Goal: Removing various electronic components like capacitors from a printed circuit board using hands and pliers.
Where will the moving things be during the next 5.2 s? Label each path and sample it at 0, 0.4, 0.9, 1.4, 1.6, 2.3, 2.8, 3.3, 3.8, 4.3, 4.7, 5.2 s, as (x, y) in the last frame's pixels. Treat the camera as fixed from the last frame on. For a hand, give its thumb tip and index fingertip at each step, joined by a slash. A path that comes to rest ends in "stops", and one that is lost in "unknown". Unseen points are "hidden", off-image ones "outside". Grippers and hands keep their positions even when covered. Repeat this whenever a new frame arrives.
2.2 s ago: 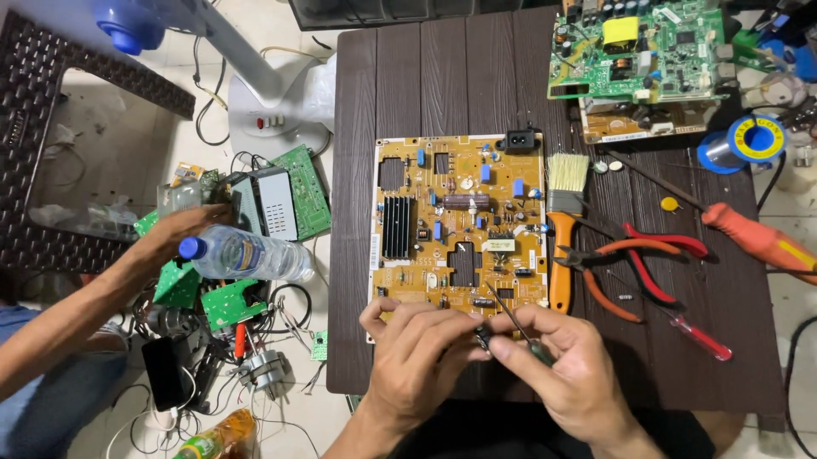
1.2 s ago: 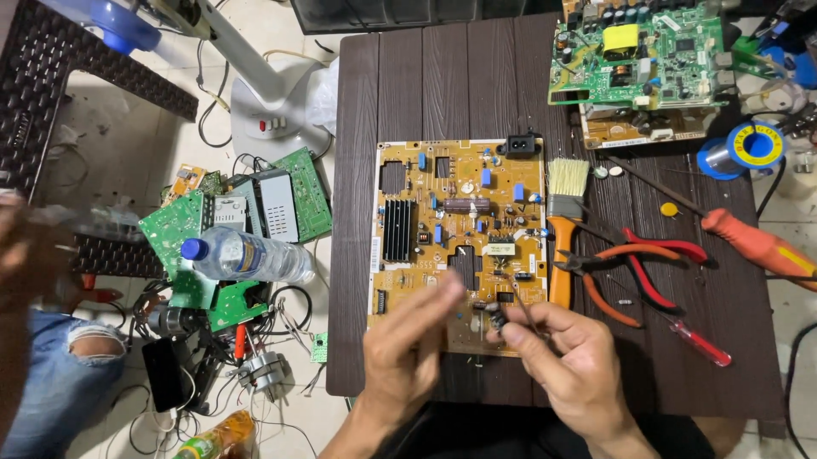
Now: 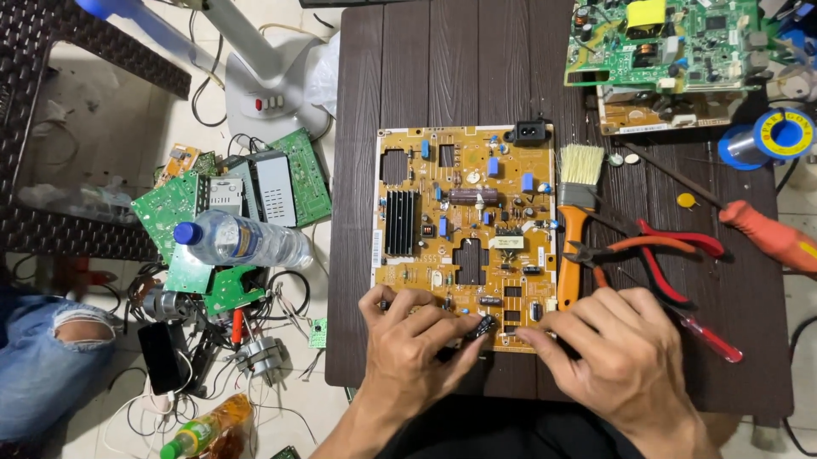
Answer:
small black capacitor: (483, 328) (485, 326) (484, 325) (483, 325) (482, 326) (483, 323) (483, 323) (483, 324) (482, 322) (503, 215) (499, 207) (499, 206)
green-handled screwdriver: (546, 334) (539, 328) (544, 325) (541, 325) (546, 318) (543, 325) (544, 328) (546, 324) (538, 326) (576, 195) (531, 199) (529, 199)
left hand: (485, 337)/(479, 319) (486, 334)/(478, 321) (483, 335)/(476, 322) (484, 336)/(476, 322) (482, 336)/(476, 321) (483, 336)/(475, 320) (482, 335)/(475, 318) (484, 335)/(474, 319) (486, 337)/(478, 317) (504, 228)/(495, 205) (498, 216)/(485, 210) (496, 216)/(484, 208)
right hand: (525, 327)/(548, 328) (521, 314)/(537, 315) (515, 319)/(543, 328) (506, 324)/(532, 330) (515, 317)/(544, 323) (509, 322)/(536, 332) (506, 321)/(545, 337) (508, 316)/(542, 331) (501, 322)/(531, 332) (574, 143)/(595, 203) (557, 162)/(568, 201) (557, 159)/(559, 198)

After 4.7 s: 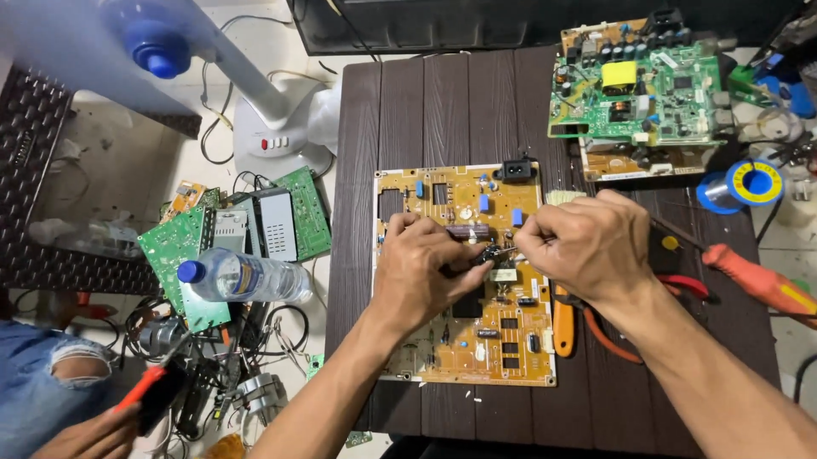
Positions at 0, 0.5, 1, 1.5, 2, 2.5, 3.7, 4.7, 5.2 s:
left hand: (487, 262)/(475, 256) (485, 263)/(474, 254) (487, 263)/(474, 254) (492, 260)/(474, 256) (497, 257)/(477, 255) (498, 258)/(479, 255) (491, 258)/(483, 244) stops
right hand: (541, 212)/(552, 248) (540, 210)/(544, 245) (540, 211)/(542, 243) (538, 211)/(540, 245) (540, 211)/(541, 244) (544, 207)/(550, 243) (538, 192)/(553, 231) (543, 194)/(555, 235) (535, 196)/(550, 236)

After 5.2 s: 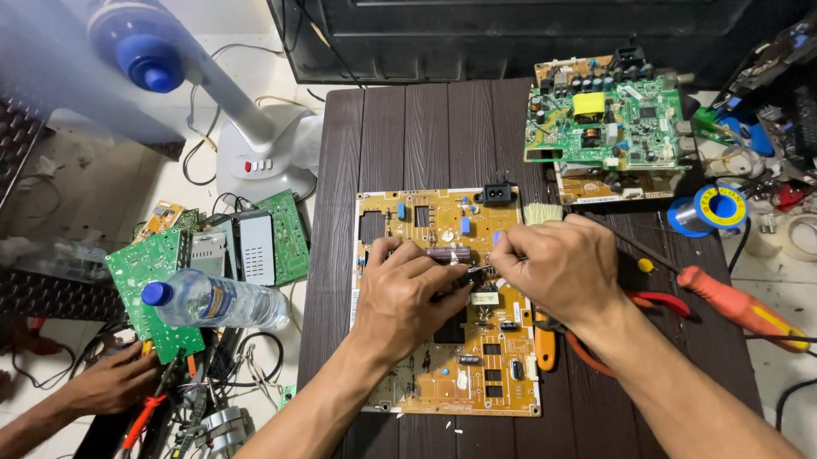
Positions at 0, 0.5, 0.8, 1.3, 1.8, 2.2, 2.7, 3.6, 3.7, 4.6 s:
small black capacitor: (466, 277) (466, 275) (470, 272) (475, 271) (488, 248) (480, 282) (482, 275) (459, 272) (464, 272) (469, 270)
green-handled screwdriver: (489, 266) (491, 269) (522, 244) (534, 268) (555, 259) (548, 275) (563, 256) (529, 280) (531, 278) (551, 262)
left hand: (466, 285)/(460, 273) (470, 285)/(458, 274) (472, 280)/(461, 267) (471, 280)/(467, 263) (445, 257)/(472, 220) (490, 295)/(472, 276) (486, 286)/(492, 260) (471, 281)/(475, 259) (474, 284)/(478, 256) (464, 276)/(482, 236)
right hand: (510, 229)/(525, 267) (514, 230)/(527, 266) (517, 218)/(537, 251) (485, 273)/(485, 274) (509, 248)/(496, 243) (488, 282)/(483, 282) (503, 271)/(498, 277) (539, 261)/(510, 285) (503, 260)/(518, 289) (505, 246)/(532, 267)

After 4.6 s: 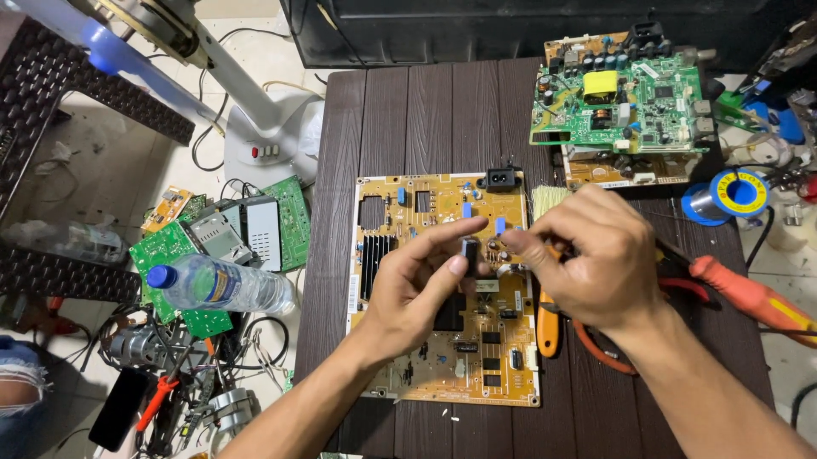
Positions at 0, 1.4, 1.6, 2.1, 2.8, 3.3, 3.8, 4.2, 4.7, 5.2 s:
small black capacitor: (470, 255) hidden hidden hidden (458, 276) (454, 275) (408, 194) (421, 134) (410, 135) (409, 139)
green-handled screwdriver: (557, 247) (532, 239) (528, 246) (521, 273) (510, 314) (524, 318) (526, 286) (526, 275) (519, 275) (518, 276)
left hand: (465, 260)/(484, 220) (408, 238)/(426, 235) (448, 249)/(464, 240) (423, 239)/(460, 199) (447, 267)/(481, 220) (464, 292)/(482, 244) (416, 198)/(418, 171) (414, 131)/(411, 125) (394, 145)/(405, 131) (395, 151)/(404, 128)
right hand: (508, 230)/(537, 253) (507, 236)/(532, 239) (502, 245)/(526, 245) (498, 261)/(493, 251) (476, 287)/(483, 285) (487, 278)/(491, 266) (484, 264)/(490, 256) (488, 253)/(495, 249) stops

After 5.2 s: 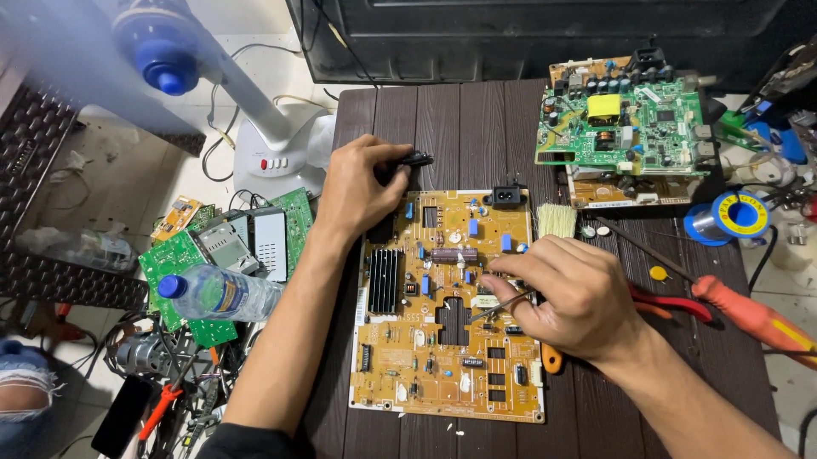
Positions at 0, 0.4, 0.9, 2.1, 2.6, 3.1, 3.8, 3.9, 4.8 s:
green-handled screwdriver: (521, 296) (520, 295) (535, 280) (536, 270) (535, 266) (542, 277) (544, 277) (544, 278) (570, 288)
large purple-brown capacitor: (454, 255) (454, 255) (454, 255) (463, 258) (462, 246) (440, 246) (422, 245) (423, 242) (413, 230)
left hand: (401, 171)/(410, 149) (409, 170)/(406, 162) (414, 168)/(420, 154) (464, 265)/(468, 247) (469, 245)/(465, 233) (439, 250)/(444, 238) (426, 252)/(433, 230) (428, 250)/(434, 230) (417, 237)/(421, 215)
right hand: (488, 276)/(495, 270) (488, 275)/(498, 271) (512, 254)/(517, 254) (529, 261)/(533, 256) (518, 272)/(522, 255) (516, 273)/(525, 260) (519, 274)/(526, 261) (519, 273)/(528, 262) (618, 280)/(630, 266)

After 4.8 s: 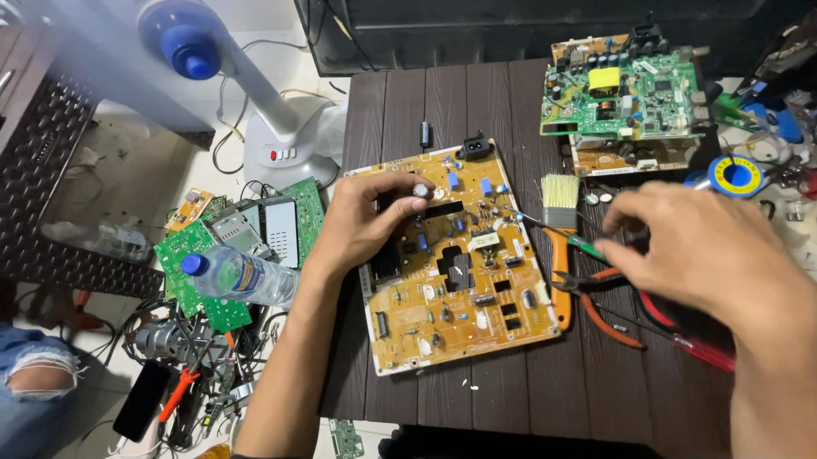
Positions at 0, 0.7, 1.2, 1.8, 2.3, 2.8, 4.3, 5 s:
green-handled screwdriver: (569, 238) (548, 265) stops
orange-brown circuit board: (447, 255) (474, 275) (465, 277) (459, 282) (460, 282) (462, 281) (464, 277) (470, 279)
large purple-brown capacitor: (421, 196) (425, 218) (434, 231) (438, 233) (438, 233) (436, 227) (435, 225) (428, 189)
orange-handled cutting pliers: (596, 293) (618, 286) (501, 263) (465, 259) (460, 263) (459, 260) (466, 245) (531, 218)
left hand: (425, 206)/(428, 185) (425, 221)/(436, 200) (438, 243)/(446, 224) (440, 244)/(448, 225) (442, 242)/(447, 224) (441, 236)/(447, 218) (429, 212)/(437, 197) (419, 184)/(417, 169)
right hand: (615, 245)/(627, 232) (651, 321)/(653, 265) (509, 265)/(537, 234) (471, 263)/(502, 241) (471, 269)/(492, 253) (468, 258)/(491, 259) (467, 240)/(489, 233) (529, 230)/(533, 220)

